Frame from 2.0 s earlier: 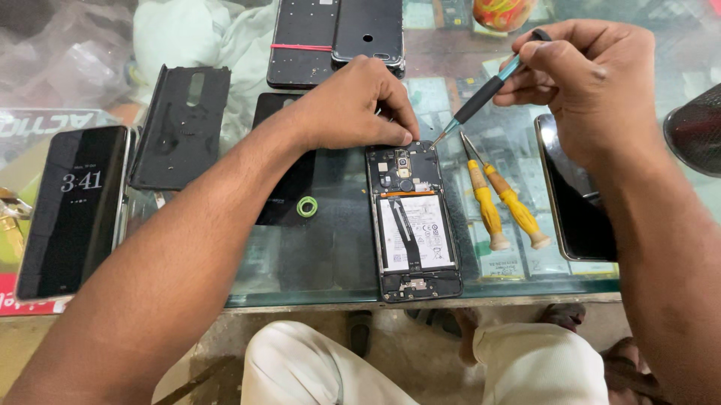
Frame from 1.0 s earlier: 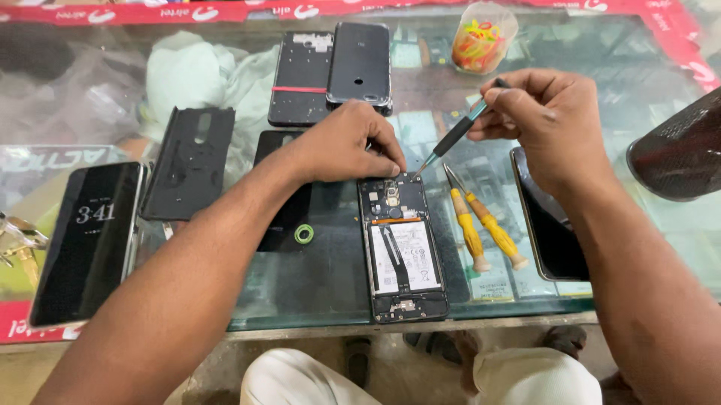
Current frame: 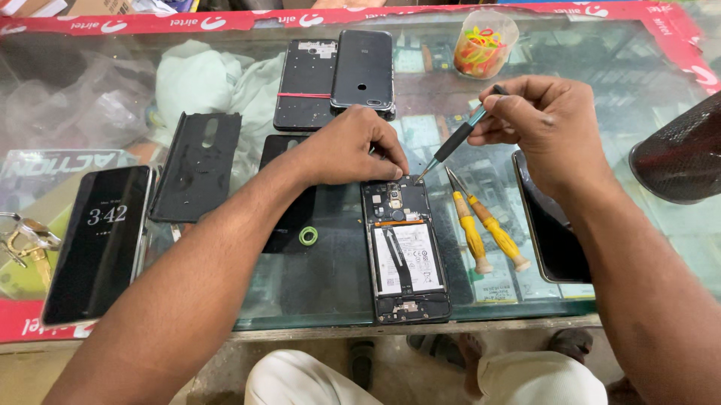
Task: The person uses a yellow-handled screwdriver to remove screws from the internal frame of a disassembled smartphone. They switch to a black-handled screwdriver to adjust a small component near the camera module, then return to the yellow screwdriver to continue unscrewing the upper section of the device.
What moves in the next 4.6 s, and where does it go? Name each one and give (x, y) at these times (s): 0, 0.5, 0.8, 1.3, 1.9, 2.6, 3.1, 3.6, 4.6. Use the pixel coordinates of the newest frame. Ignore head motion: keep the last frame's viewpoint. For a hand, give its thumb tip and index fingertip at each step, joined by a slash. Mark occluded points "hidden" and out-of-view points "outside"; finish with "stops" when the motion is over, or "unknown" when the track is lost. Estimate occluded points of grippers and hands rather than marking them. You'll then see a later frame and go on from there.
black and teal screwdriver: (460, 133) (458, 133) (461, 133) (458, 135) (458, 130) (472, 168) (474, 185) (474, 185) hidden
yellow-handled screwdriver: (466, 222) (466, 222) (466, 222) (466, 222) (466, 222) (466, 222) (466, 222) (463, 212) (440, 115)
right hand: (492, 98)/(483, 103) (493, 97)/(484, 103) (495, 96)/(486, 102) (490, 97)/(483, 104) (495, 94)/(486, 98) (468, 127)/(473, 109) (465, 150)/(466, 135) (460, 228)/(472, 203) (441, 124)/(477, 64)

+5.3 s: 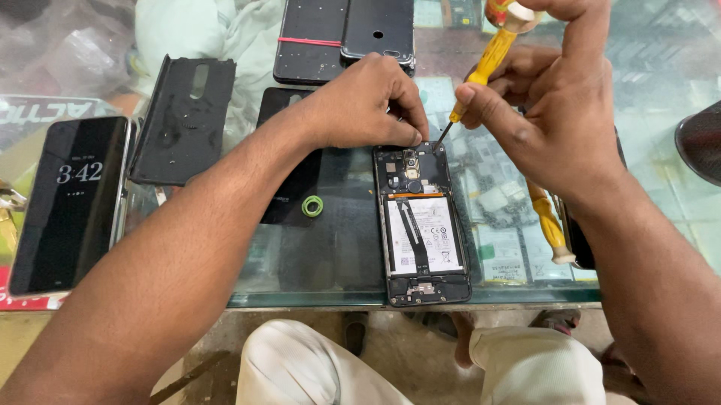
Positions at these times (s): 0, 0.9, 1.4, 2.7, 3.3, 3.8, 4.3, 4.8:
yellow-handled screwdriver: (482, 72) (482, 79) (479, 85) (491, 87) (492, 88) (491, 89) (507, 71) (482, 58)
left hand: (411, 136)/(422, 133) (412, 139)/(425, 133) (416, 141)/(425, 133) (414, 141)/(424, 135) (414, 141)/(424, 135) (415, 140)/(425, 135) (417, 142)/(427, 134) (445, 107)/(449, 97)
right hand: (473, 84)/(532, 20) (472, 90)/(534, 21) (461, 113)/(519, 39) (473, 108)/(520, 33) (478, 108)/(519, 34) (476, 109)/(518, 35) (484, 95)/(561, 13) (510, 62)/(546, 23)

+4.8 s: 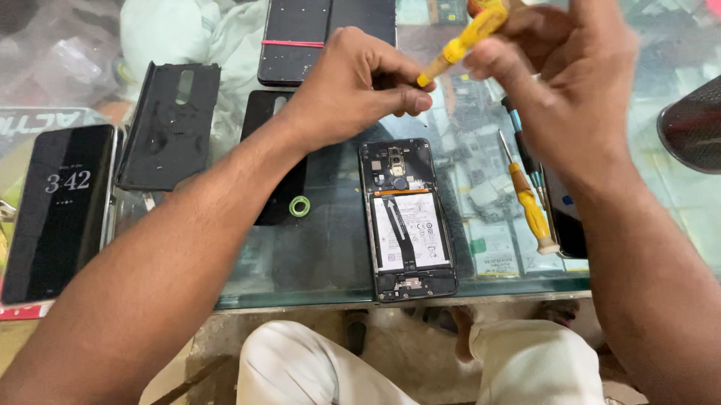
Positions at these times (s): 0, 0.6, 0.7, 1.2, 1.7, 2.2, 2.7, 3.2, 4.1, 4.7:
black and teal screwdriver: (528, 155) (522, 151) (521, 149) (476, 89) (468, 94) (470, 94) (471, 94) (478, 77) (478, 72) (481, 68)
yellow-handled screwdriver: (453, 52) (416, 32) (415, 31) (417, 33) (419, 34) (419, 35) (418, 35) (405, 15) (415, 98) (415, 98)
yellow-handled screwdriver: (526, 197) (527, 197) (523, 193) (488, 203) stops
left hand: (425, 102)/(428, 92) (403, 89)/(405, 73) (404, 85)/(405, 69) (404, 90)/(406, 71) (405, 91)/(407, 71) (405, 91)/(409, 71) (405, 92)/(409, 70) (377, 51)/(384, 63) (409, 136)/(408, 118) (361, 76)/(359, 69)
right hand: (483, 55)/(515, 15) (499, 125)/(521, 106) (503, 107)/(515, 74) (505, 45)/(510, 30) (493, 57)/(503, 40) (496, 57)/(505, 39) (497, 53)/(505, 34) (514, 35)/(523, 19) (516, 30)/(525, 15) (523, 28)/(536, 13)

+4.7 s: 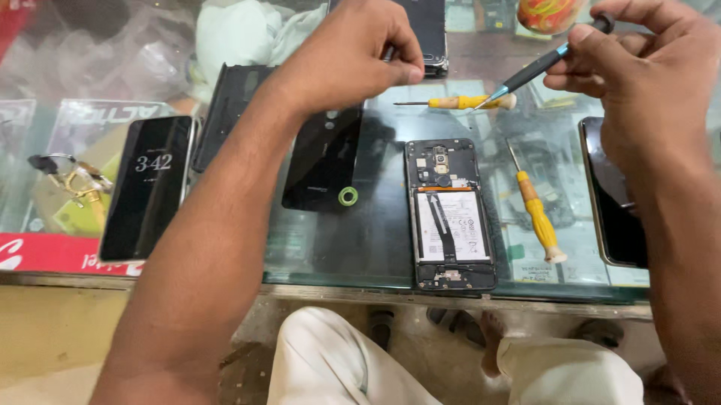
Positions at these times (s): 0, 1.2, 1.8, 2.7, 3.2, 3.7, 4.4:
black and teal screwdriver: (535, 69) (541, 62) (553, 54) (503, 52) (493, 77) (484, 92) (495, 96)
left hand: (416, 76)/(415, 70) (398, 109)/(401, 97) (423, 130)/(433, 119) (424, 134)/(435, 126) stops
right hand: (581, 30)/(595, 16) (587, 29)/(602, 2) (565, 39)/outside (482, 82)/outside (474, 95)/(531, 9) (469, 118)/(533, 28) (480, 122)/(501, 61)

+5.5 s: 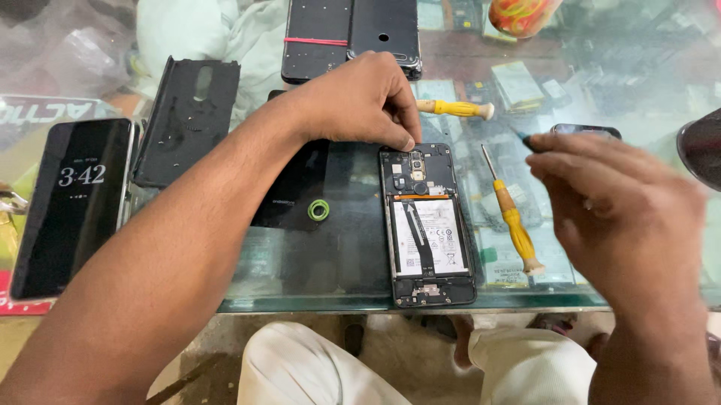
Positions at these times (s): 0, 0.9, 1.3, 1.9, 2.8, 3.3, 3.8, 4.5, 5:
black and teal screwdriver: (534, 143) (561, 216) stops
yellow-handled screwdriver: (439, 107) (538, 46) (495, 108) (493, 110) (488, 120) (493, 112) (486, 118) (501, 114) (493, 112)
right hand: (540, 163)/(533, 154) (562, 40)/(562, 20) (516, 84)/(534, 33) (505, 94)/(526, 44) (474, 130)/(502, 67) (486, 135)/(510, 24) (461, 144)/(489, 41) (471, 134)/(504, 43) (476, 135)/(510, 20)

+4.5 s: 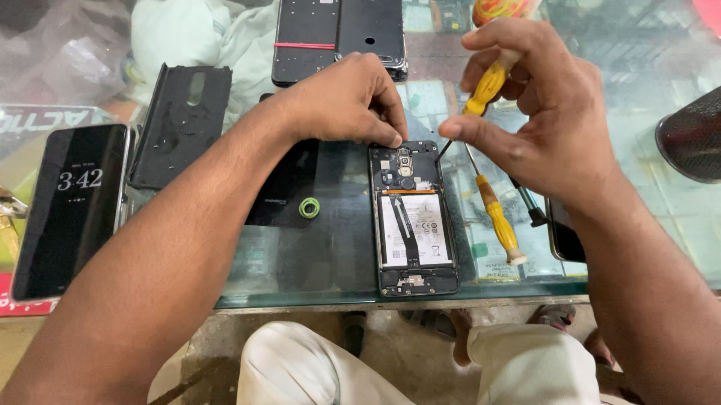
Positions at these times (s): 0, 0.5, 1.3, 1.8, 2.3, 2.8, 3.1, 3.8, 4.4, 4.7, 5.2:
black and teal screwdriver: (523, 194) (523, 194) (523, 194) (523, 194) (523, 194) (523, 194) (523, 194) (493, 133) (492, 150) stops
yellow-handled screwdriver: (475, 106) (466, 104) (486, 107) (489, 107) (493, 109) (451, 152) (444, 153) stops
right hand: (450, 126)/(474, 39) (452, 126)/(476, 19) (464, 105)/(493, 27) (462, 101)/(506, 48) (471, 91)/(509, 46) (439, 120)/(464, 57) (485, 119)/(502, 111) (499, 122)/(484, 46) (494, 167)/(466, 145) stops

